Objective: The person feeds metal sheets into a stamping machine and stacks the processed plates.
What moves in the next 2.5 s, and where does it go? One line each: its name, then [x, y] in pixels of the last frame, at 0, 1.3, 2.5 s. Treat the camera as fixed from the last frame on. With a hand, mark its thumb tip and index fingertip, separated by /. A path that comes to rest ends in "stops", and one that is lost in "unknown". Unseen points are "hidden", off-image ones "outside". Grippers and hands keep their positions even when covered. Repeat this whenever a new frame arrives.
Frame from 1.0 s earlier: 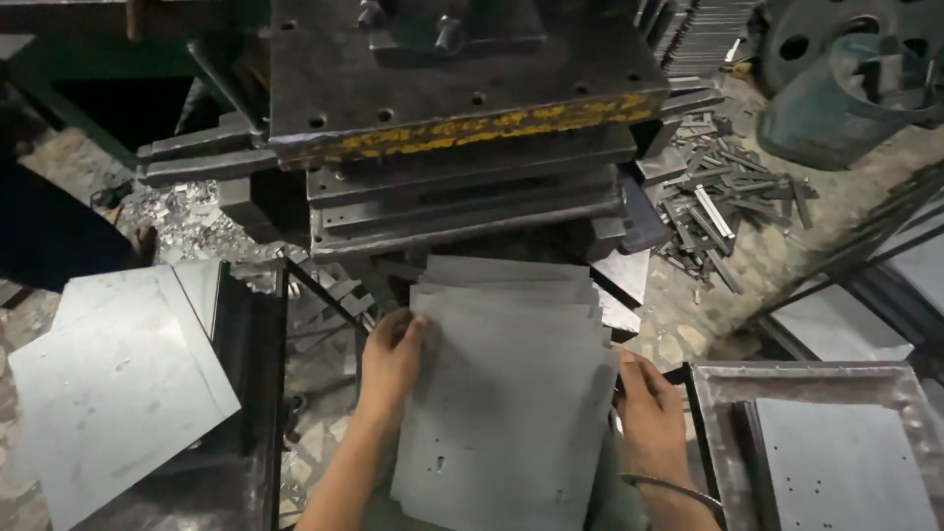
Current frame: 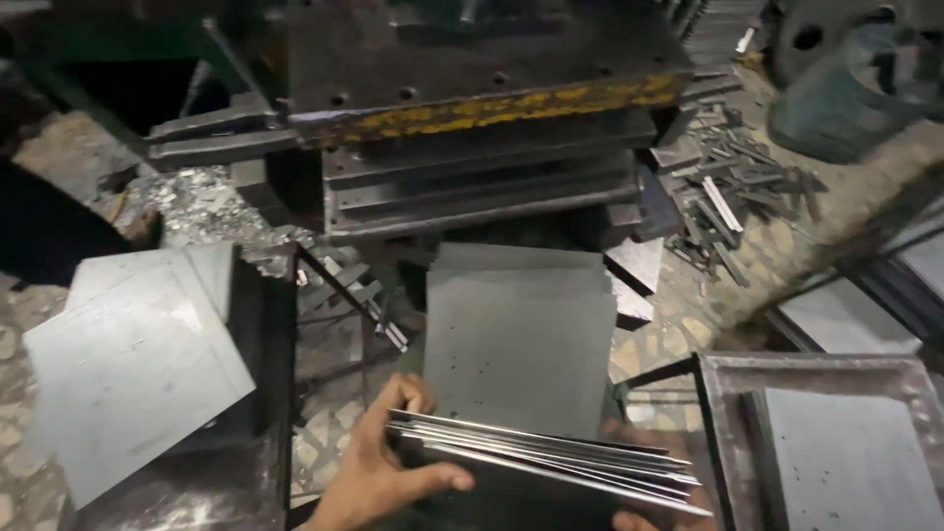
stack of punched gray metal plates: [538, 472] [517, 406] outside
left hand: [465, 480]/[414, 414] [446, 460]/[407, 304] [862, 353]/[864, 381]
right hand: [623, 506]/[660, 432] [649, 340]/[627, 315] outside

